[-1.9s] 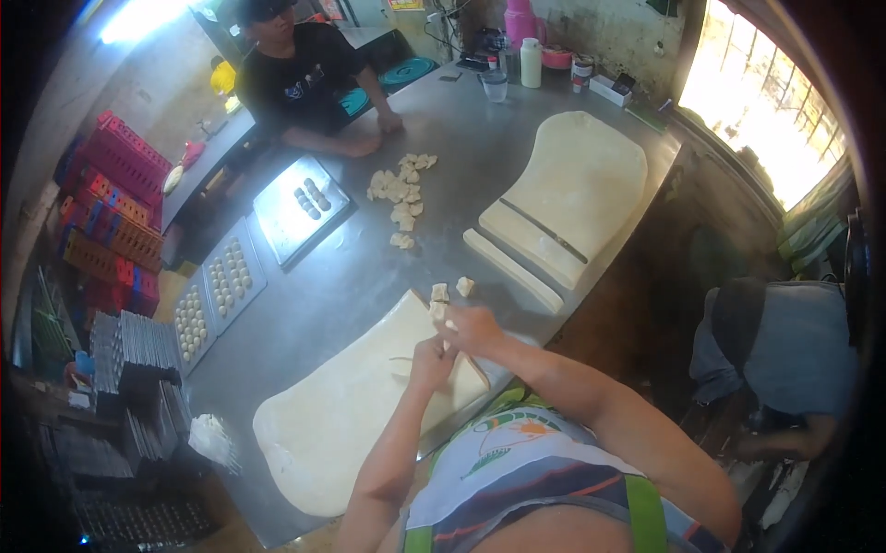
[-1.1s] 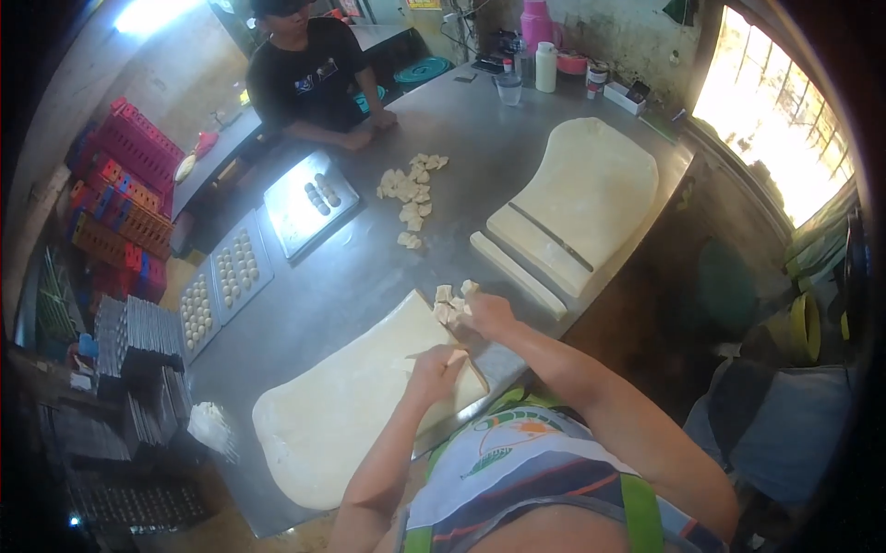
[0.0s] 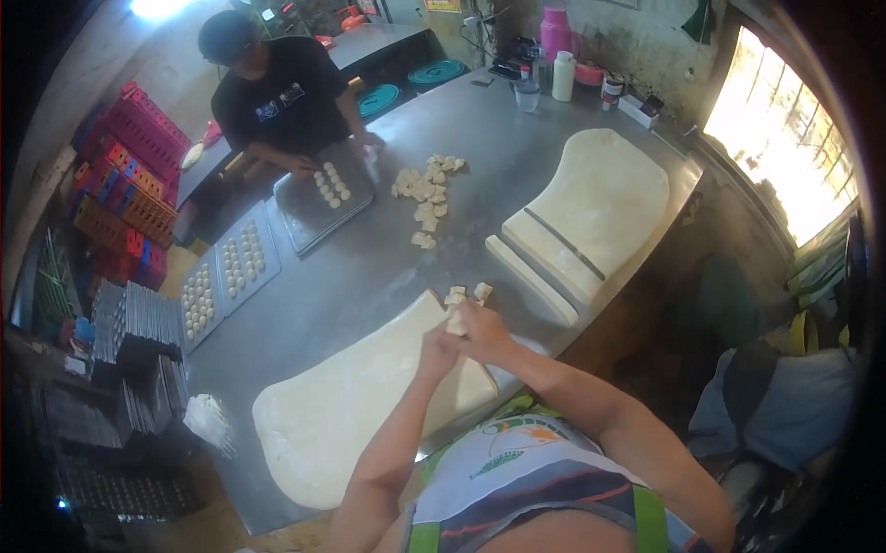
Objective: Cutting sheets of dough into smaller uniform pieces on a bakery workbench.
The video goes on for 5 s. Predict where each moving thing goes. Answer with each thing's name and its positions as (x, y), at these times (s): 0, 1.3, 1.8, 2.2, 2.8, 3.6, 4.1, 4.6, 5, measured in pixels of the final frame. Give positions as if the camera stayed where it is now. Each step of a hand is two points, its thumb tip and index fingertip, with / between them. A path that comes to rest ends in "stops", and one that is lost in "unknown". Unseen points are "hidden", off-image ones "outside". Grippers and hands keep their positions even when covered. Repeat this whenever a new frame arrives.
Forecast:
long dough strip: (453, 329) (453, 331) (467, 337) (493, 342) (501, 357) hidden hidden hidden hidden
long dough strip: (532, 279) (532, 279) (532, 279) (532, 279) (532, 279) (532, 279) (532, 279) (506, 277) (547, 296)
handful of dough pieces: (464, 297) (464, 297) (464, 297) (464, 297) (464, 297) (446, 172) (450, 154) stops
left hand: (458, 338)/(465, 325) (454, 342)/(462, 321) (468, 343)/(465, 310) (490, 343)/(492, 327) (491, 354)/(503, 343) (455, 236)/(442, 215) (439, 276)/(428, 268) (514, 364)/(513, 347) (525, 354)/(519, 340)
right hand: (446, 334)/(455, 320) (448, 335)/(452, 325) (465, 339)/(465, 319) (486, 324)/(494, 310) (485, 320)/(491, 307) (454, 201)/(472, 168) (496, 322)/(493, 314) (480, 243)/(483, 236) (490, 305)/(494, 296)

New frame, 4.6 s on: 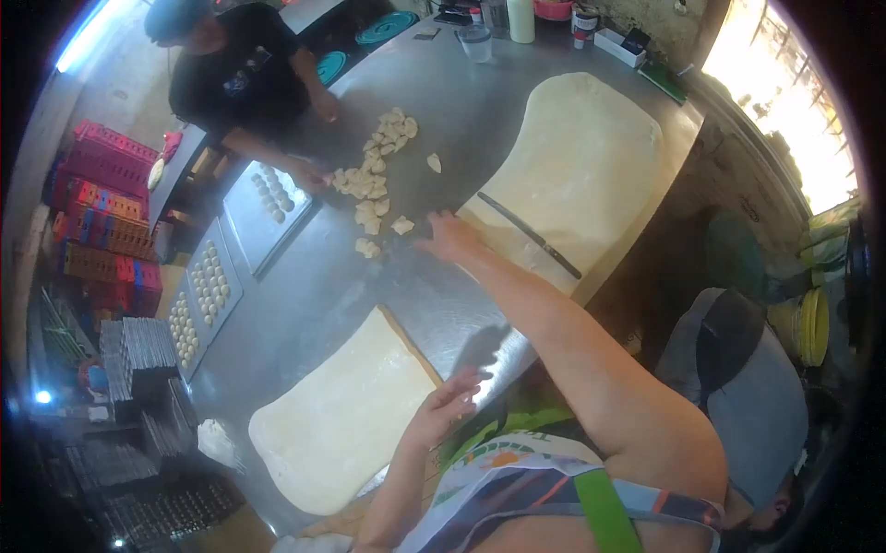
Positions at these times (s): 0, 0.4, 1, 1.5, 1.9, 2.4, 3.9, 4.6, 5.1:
long dough strip: (468, 271) (505, 308) (453, 365) (405, 373) (398, 370) (403, 371) (412, 369) (403, 368) (411, 363)
left hand: (467, 394)/(471, 367) (488, 369)/(483, 350) (412, 383)/(412, 358) (442, 381)/(442, 355) (430, 341)/(414, 311) (436, 355)/(443, 345) (445, 359)/(452, 352) (440, 363)/(441, 346) (433, 360)/(436, 356)
right hand: (431, 240)/(435, 231) (435, 332)/(438, 322) (504, 379)/(515, 378) (390, 368)/(400, 361) (422, 347)/(412, 335) (423, 362)/(427, 340) (450, 324)/(461, 314) (445, 324)/(456, 310) (429, 340)/(439, 323)

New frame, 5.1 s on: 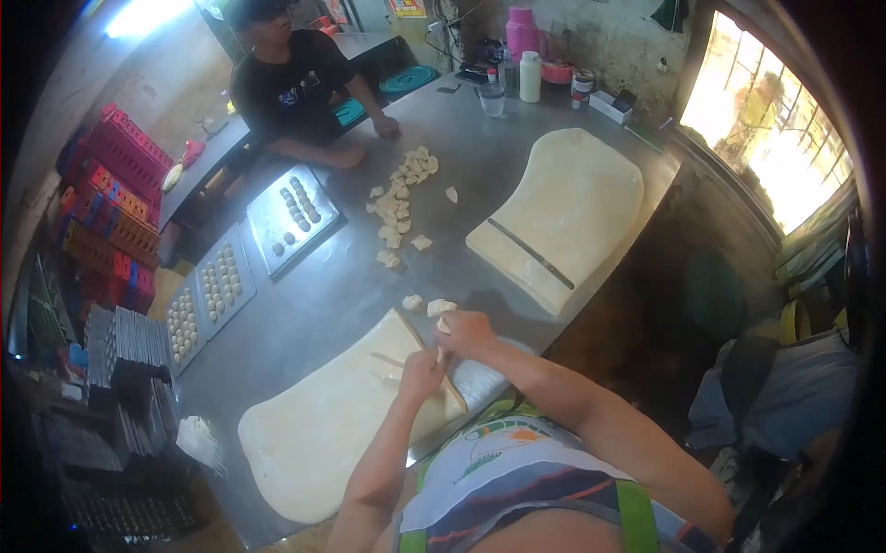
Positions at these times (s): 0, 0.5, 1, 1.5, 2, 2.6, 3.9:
long dough strip: (415, 368) (395, 359) (418, 349) (412, 344) (428, 364) (436, 343) (456, 344)
left hand: (439, 362)/(441, 359) (419, 351)/(423, 336) (412, 350)/(407, 312) (424, 363)/(416, 331) (430, 361)/(432, 357) (433, 355)/(437, 352) (460, 352)/(461, 343)
right hand: (437, 341)/(446, 327) (413, 352)/(417, 337) (414, 353)/(412, 340) (429, 344)/(430, 324) (430, 340)/(437, 323) (427, 333)/(433, 321) (447, 330)/(453, 316)

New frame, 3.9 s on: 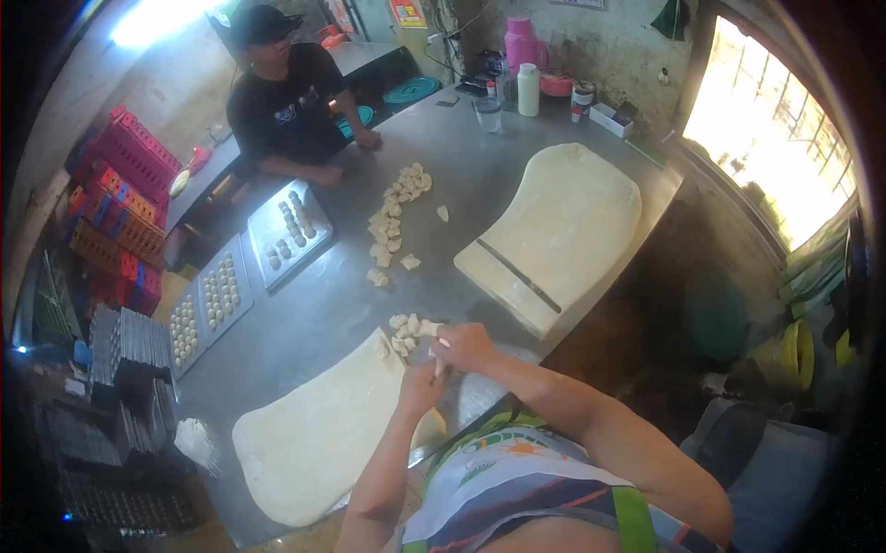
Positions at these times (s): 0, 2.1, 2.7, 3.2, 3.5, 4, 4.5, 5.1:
long knife: (519, 275) (519, 275) (519, 275) (507, 271) (502, 292) (399, 363) (421, 409) (430, 425)
handful of dough pieces: (411, 333) (397, 257) (395, 226) stops
small dough piece: hidden hidden (372, 359) (385, 393) (392, 396) (344, 423) (349, 454) (373, 478)
left hand: (443, 373)/(444, 363) (400, 275)/(392, 255) (392, 360)/(385, 351) (405, 394)/(396, 387) (407, 401)/(400, 392) (356, 428)/(352, 417) (363, 461)/(357, 452) (374, 484)/(377, 475)
right hand: (430, 350)/(437, 337) (405, 285)/(406, 246) (427, 313)/(432, 297) (525, 291)/(530, 281) (523, 321)/(523, 316) (422, 398)/(413, 372) (444, 437)/(430, 409) (457, 464)/(444, 436)

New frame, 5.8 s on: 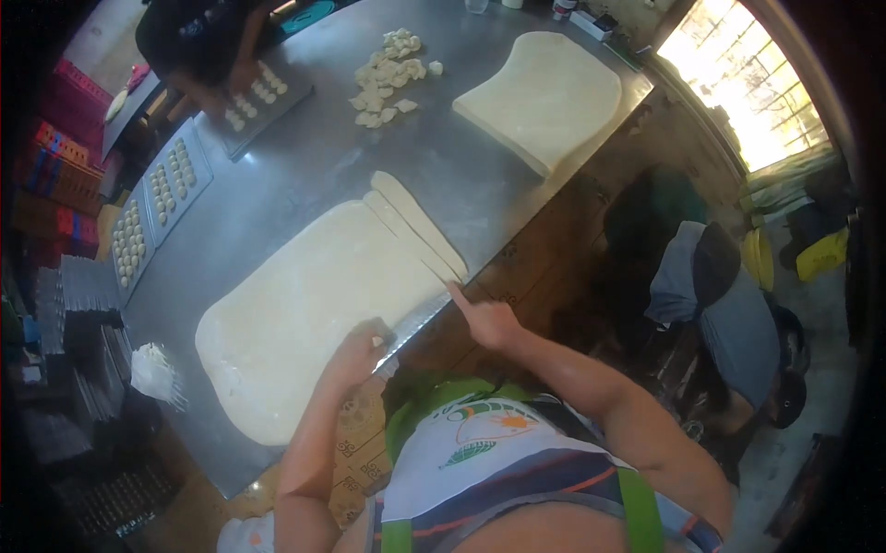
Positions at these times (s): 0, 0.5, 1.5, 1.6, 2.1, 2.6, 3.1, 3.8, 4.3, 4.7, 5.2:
long knife: (443, 279) (418, 255) (456, 309) (424, 285) (440, 315) (455, 342) (499, 189) (496, 154) stops
long dough strip: hidden hidden hidden hidden hidden (388, 264) (388, 264) (403, 271) (296, 362) (315, 348) (320, 347)
left hand: (388, 348)/(387, 335) (387, 351)/(388, 341) (389, 349)/(385, 335) (388, 349)/(387, 336) (388, 350)/(386, 339) (387, 346)/(375, 335) (402, 342)/(391, 330) (376, 241)/(381, 227) (237, 435)/(223, 436) (307, 387)/(328, 373) (306, 351)/(305, 329)
right hand: (475, 317)/(454, 284) (453, 298)/(434, 265) (499, 359)/(474, 321) (468, 333)/(444, 295) (371, 259)/(358, 232) (497, 366)/(478, 339) (511, 220)/(516, 206) (448, 294)/(442, 268) (378, 300)/(365, 282) (322, 370)/(312, 352) (365, 307)/(367, 300)

